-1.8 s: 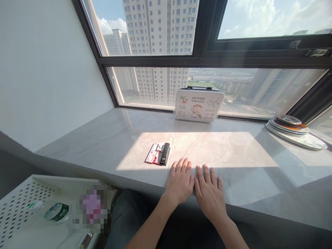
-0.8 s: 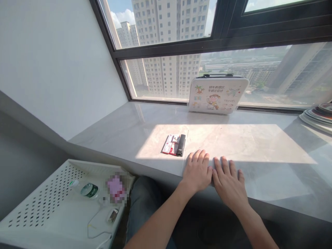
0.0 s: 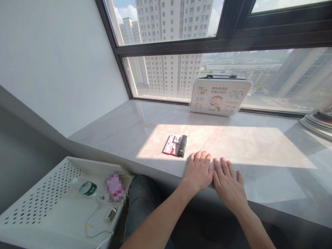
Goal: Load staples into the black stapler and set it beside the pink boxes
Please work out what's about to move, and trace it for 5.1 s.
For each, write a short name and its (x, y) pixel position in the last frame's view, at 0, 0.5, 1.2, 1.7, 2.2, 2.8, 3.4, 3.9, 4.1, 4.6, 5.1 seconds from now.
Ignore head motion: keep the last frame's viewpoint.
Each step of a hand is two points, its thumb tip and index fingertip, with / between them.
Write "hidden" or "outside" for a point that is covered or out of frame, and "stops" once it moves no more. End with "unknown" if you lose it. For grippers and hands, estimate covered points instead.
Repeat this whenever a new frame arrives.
black stapler: (183, 146) (183, 146) (183, 146) (183, 146) (183, 146) (183, 146) (183, 146) (183, 146) (183, 146) (205, 152) (220, 154)
left hand: (213, 167)/(212, 155) (213, 167)/(212, 153) (215, 169)/(215, 156) (216, 170)/(215, 156) (216, 172)/(215, 156) (215, 172)/(213, 157) (214, 173)/(211, 158) (213, 179)/(211, 161) (211, 195)/(212, 176) (201, 171)/(205, 163) (205, 165)/(208, 154)
right hand: (217, 176)/(215, 162) (218, 177)/(215, 162) (219, 179)/(215, 163) (219, 178)/(216, 163) (218, 181)/(217, 165) (220, 184)/(213, 168) (218, 187)/(212, 170) (213, 173)/(212, 165) (190, 147)/(197, 139) (205, 153)/(200, 145) (248, 145)/(239, 143)

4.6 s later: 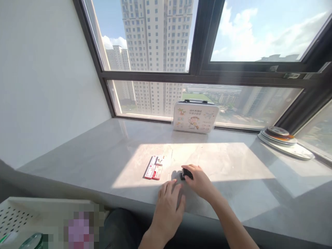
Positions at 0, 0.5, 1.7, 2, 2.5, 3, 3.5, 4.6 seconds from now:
black stapler: (187, 174) (200, 175) (202, 174) (202, 174) (202, 174) (202, 175) (201, 177) (202, 178)
pink staple box: (157, 173) (157, 173) (198, 190) (192, 188) (203, 190) (202, 193) (201, 190) (201, 190)
strip of silver staples: hidden hidden (195, 190) (195, 191) (204, 189) (200, 190) (189, 175) (190, 176)
left hand: (182, 197)/(185, 187) (187, 190)/(189, 177) (189, 193)/(191, 183) (188, 193)/(191, 183) (187, 192)/(188, 180) (187, 181)/(186, 178) (186, 184)/(186, 180) (188, 183)/(187, 180)
right hand: (186, 176)/(181, 168) (220, 165)/(214, 163) (207, 185)/(212, 193) (199, 188)/(199, 189) (210, 189)/(209, 187) (204, 194)/(202, 185) (192, 176)/(189, 175) (219, 171)/(214, 171)

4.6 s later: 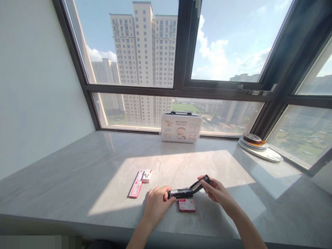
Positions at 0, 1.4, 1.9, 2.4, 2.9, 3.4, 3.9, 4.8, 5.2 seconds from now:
black stapler: (189, 191) (191, 197) (187, 192) stops
pink staple box: (187, 205) (177, 203) (180, 197) (183, 202) stops
pink staple box: (135, 190) (135, 190) (135, 190) (151, 202) (182, 195) (183, 196) (183, 196) (183, 196) (183, 201)
pink staple box: (140, 176) (140, 176) (140, 176) (140, 176) (140, 176) (140, 180) (171, 193) (179, 195) (179, 194)
small white printed box: (147, 176) (147, 176) (147, 176) (147, 176) (147, 176) (147, 176) (147, 176) (156, 175) (178, 180)
left hand: (174, 199)/(174, 195) (180, 219)/(178, 193) (177, 199)/(176, 182) (147, 211)/(149, 205) (183, 209)/(183, 188) (138, 190)/(141, 182) (172, 201)/(171, 185) (157, 174)/(152, 182) (177, 180)/(171, 190)
right hand: (202, 182)/(199, 183) (193, 194)/(187, 194) (192, 188)/(188, 185) (191, 192)/(189, 188) (190, 192)/(187, 189) (192, 191)/(189, 189) (191, 195)/(187, 190) (187, 208)/(192, 188) (186, 211)/(185, 193)

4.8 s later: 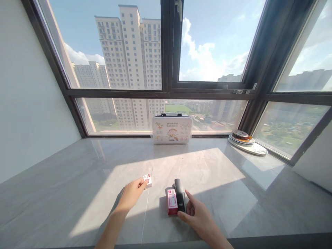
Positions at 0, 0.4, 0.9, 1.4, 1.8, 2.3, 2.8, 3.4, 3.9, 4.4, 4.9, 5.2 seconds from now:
black stapler: (179, 195) (179, 196) (182, 191) (216, 183) stops
pink staple box: (173, 213) (172, 211) (175, 206) (211, 194) (215, 195) stops
pink staple box: (172, 210) (172, 208) (175, 203) (211, 191) (215, 192) stops
pink staple box: (172, 199) (172, 199) (175, 194) (210, 185) (214, 186) stops
small white printed box: (147, 181) (170, 184) (173, 181) (204, 174) stops
left hand: (148, 180)/(143, 189) (168, 184)/(163, 196) (173, 184)/(168, 195) (207, 183)/(205, 184) (204, 178)/(204, 187) (164, 190)/(166, 181) (168, 201)/(169, 185) (172, 209)/(175, 191) (174, 216)/(181, 198) stops
right hand: (180, 213)/(184, 190) (178, 216)/(177, 196) (181, 210)/(180, 199) (214, 198)/(215, 194) (223, 199)/(221, 189) (201, 214)/(211, 225) (175, 198)/(174, 186) (175, 197)/(172, 185) (175, 196)/(171, 189) stops

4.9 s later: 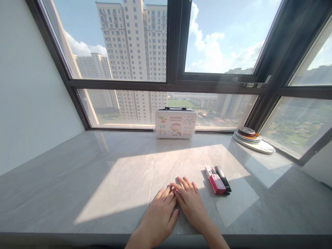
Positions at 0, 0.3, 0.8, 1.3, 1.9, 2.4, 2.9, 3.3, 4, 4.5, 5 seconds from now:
black stapler: (223, 180) (223, 180) (223, 180) (223, 180) (223, 180) (223, 180) (223, 180) (223, 180) (223, 180) (223, 180) (208, 180)
pink staple box: (218, 191) (218, 191) (218, 191) (218, 191) (218, 191) (218, 191) (218, 191) (218, 191) (218, 191) (210, 191) (202, 192)
pink staple box: (218, 188) (218, 188) (218, 188) (218, 188) (218, 188) (218, 188) (218, 188) (218, 188) (218, 188) (210, 188) (201, 188)
pink staple box: (218, 183) (218, 183) (218, 183) (218, 183) (218, 183) (218, 183) (218, 183) (218, 183) (218, 183) (218, 183) (202, 183)
small white printed box: (211, 172) (211, 172) (211, 172) (211, 172) (211, 172) (211, 172) (211, 172) (211, 172) (211, 172) (211, 172) (198, 172)
left hand: (178, 212)/(183, 195) (178, 212)/(183, 196) (178, 212)/(183, 196) (178, 212)/(183, 196) (178, 212)/(184, 195) (177, 212)/(184, 194) (177, 212)/(183, 194) (177, 212)/(184, 194) (177, 212)/(183, 195) (175, 198)/(174, 182) (175, 198)/(173, 183)
right hand: (178, 192)/(172, 184) (178, 192)/(172, 184) (178, 192)/(172, 185) (178, 192)/(172, 185) (178, 192)/(172, 185) (179, 191)/(173, 184) (179, 191)/(172, 184) (178, 191)/(172, 185) (179, 192)/(172, 185) (207, 179)/(204, 172) (207, 179)/(205, 180)

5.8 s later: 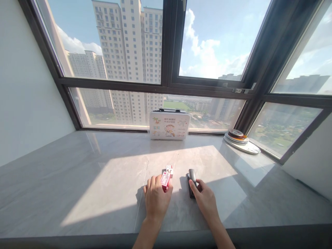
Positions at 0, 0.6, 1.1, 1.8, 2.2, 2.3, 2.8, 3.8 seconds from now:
black stapler: (192, 183) (192, 183) (192, 189) (166, 187) (180, 185) (181, 185) stops
pink staple box: (177, 188) (167, 186) (169, 185) (173, 193) (176, 199) (176, 199) (170, 199) (169, 199)
pink staple box: (165, 184) (149, 175) stops
pink staple box: (165, 178) (138, 192) (134, 193) stops
left hand: (166, 183)/(163, 178) (138, 193)/(138, 187) (171, 185)/(167, 174) (168, 214)/(170, 193) (167, 213)/(168, 193) (168, 211)/(169, 195) (165, 208)/(168, 197) (165, 206)/(165, 196)
right hand: (192, 182)/(193, 185) (192, 182)/(193, 185) (194, 187)/(195, 184) (161, 186)/(164, 183) (201, 177)/(198, 182) (197, 184)/(196, 192) (177, 193)/(179, 202) (164, 185)/(164, 187)

